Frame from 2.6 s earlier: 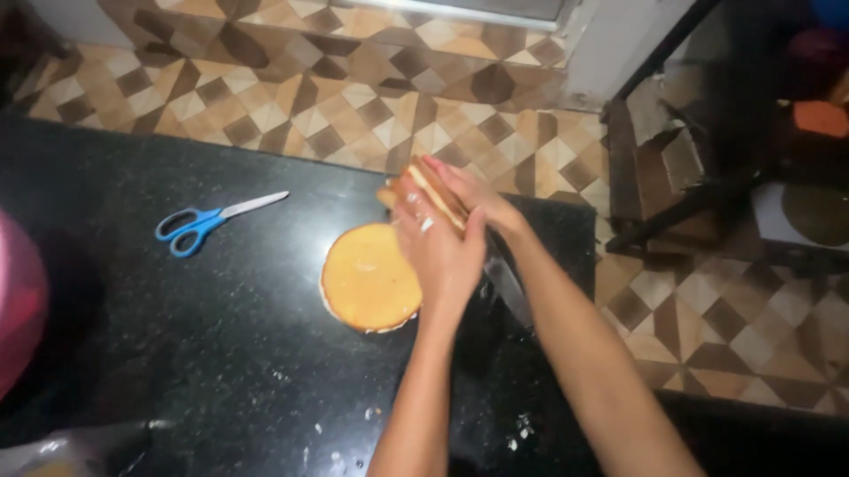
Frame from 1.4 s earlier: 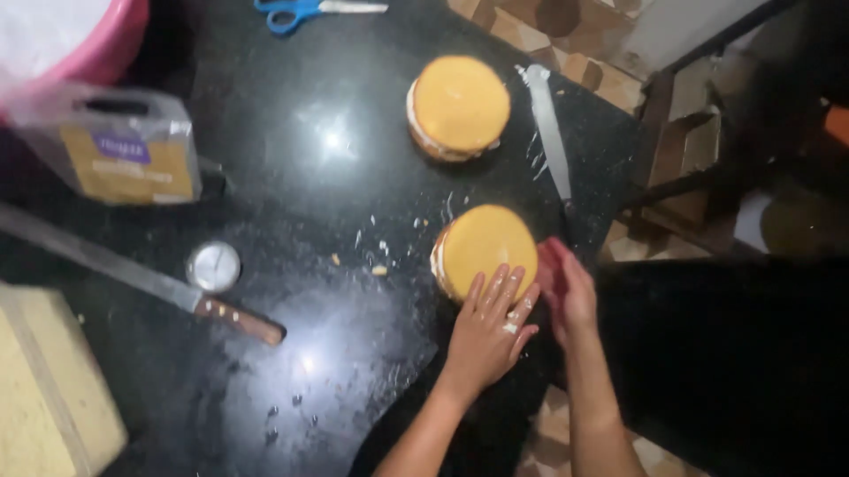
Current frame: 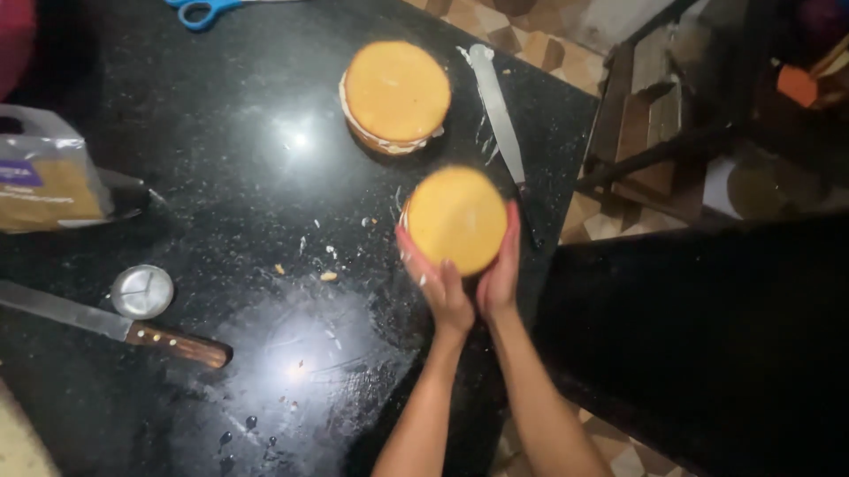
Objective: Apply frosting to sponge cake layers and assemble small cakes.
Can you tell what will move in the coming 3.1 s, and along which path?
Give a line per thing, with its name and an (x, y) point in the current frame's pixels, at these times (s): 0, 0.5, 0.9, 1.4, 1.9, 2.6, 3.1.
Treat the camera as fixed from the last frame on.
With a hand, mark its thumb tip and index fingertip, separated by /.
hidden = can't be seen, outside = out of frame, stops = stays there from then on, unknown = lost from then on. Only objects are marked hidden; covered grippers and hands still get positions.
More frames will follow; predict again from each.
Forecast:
round layered yellow sponge cake: (456, 221) (473, 154) (470, 146) (471, 145) (475, 144) stops
left hand: (446, 263)/(398, 232) (467, 205)/(423, 182) (476, 190)/(430, 169) (479, 196)/(431, 173) (511, 228)/(460, 191) (531, 208)/(470, 170) (525, 206)/(465, 166)
right hand: (511, 232)/(507, 205) (550, 145)/(518, 124) (483, 123)/(492, 90) (463, 138)/(475, 97) (483, 141)/(495, 102) (485, 154)/(494, 112) (541, 162)/(547, 132)

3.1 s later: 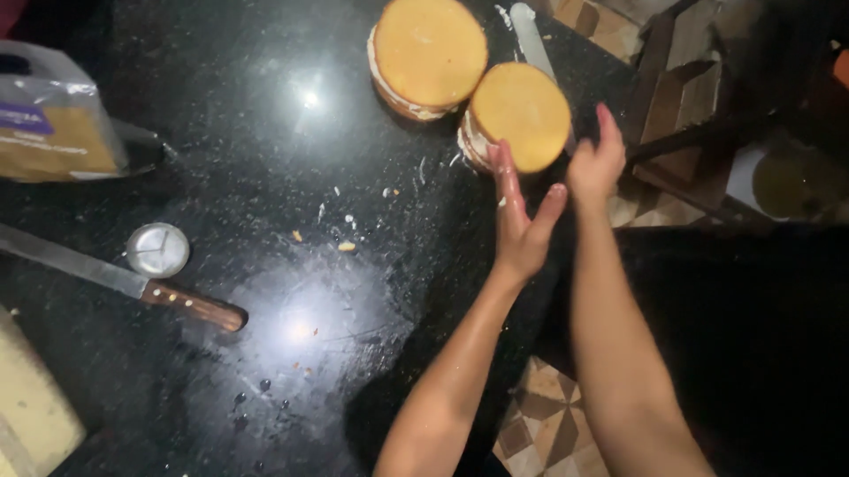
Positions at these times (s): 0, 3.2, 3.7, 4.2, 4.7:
right hand: (574, 143)/(585, 110) (479, 99)/(504, 56) (397, 53)/(429, 2) (378, 74)/(401, 10) (351, 167)/(343, 147)

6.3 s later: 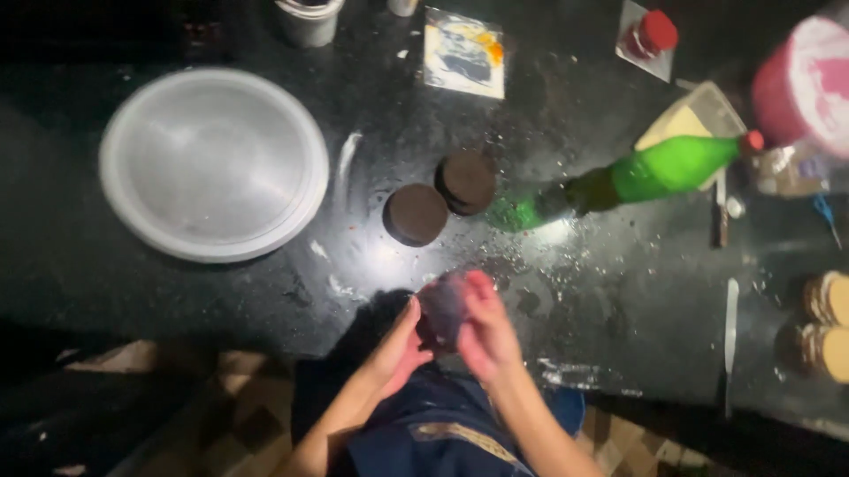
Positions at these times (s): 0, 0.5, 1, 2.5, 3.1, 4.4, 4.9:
frosting-stained purple cloth: (444, 311) (299, 298) (415, 275) (518, 340) stops
stack of chocolate sponge rounds: (417, 215) (417, 215) (417, 215) (382, 127) stops
stack of chocolate sponge rounds: (466, 182) (466, 182) (466, 182) (466, 182) (458, 189) (441, 142) (439, 143)
single chocolate sponge round: hidden hidden hidden (384, 212) (368, 214) (373, 194) (371, 189)
single chocolate sponge round: hidden hidden hidden hidden hidden (430, 218) (430, 200)
left hand: (412, 299)/(439, 289) (315, 294)/(292, 271) (436, 294)/(434, 266) (386, 219)/(365, 199) (428, 247)/(422, 225) (385, 227)/(363, 186) (387, 245)/(362, 204)
right hand: (473, 296)/(469, 273) (487, 336)/(486, 322) (475, 265)/(473, 253) (417, 126)/(424, 111) (466, 194)/(479, 171) (465, 159)/(481, 128) (436, 230)/(457, 191)

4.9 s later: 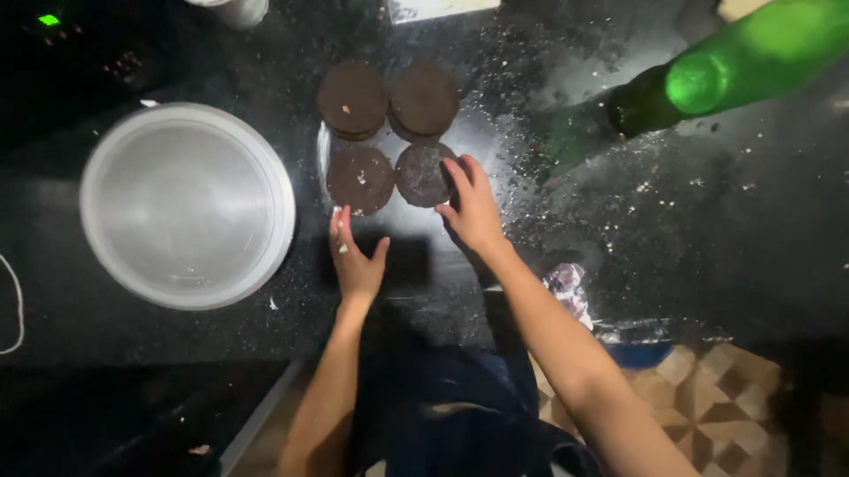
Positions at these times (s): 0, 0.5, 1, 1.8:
green plastic bottle with red cap: (730, 69) (655, 98) (588, 123) outside
left hand: (387, 240)/(347, 204) outside (542, 169)/(522, 176) (410, 111)/(355, 68)
right hand: (438, 210)/(450, 161) (561, 215)/(561, 192) (642, 119)/(602, 79) outside

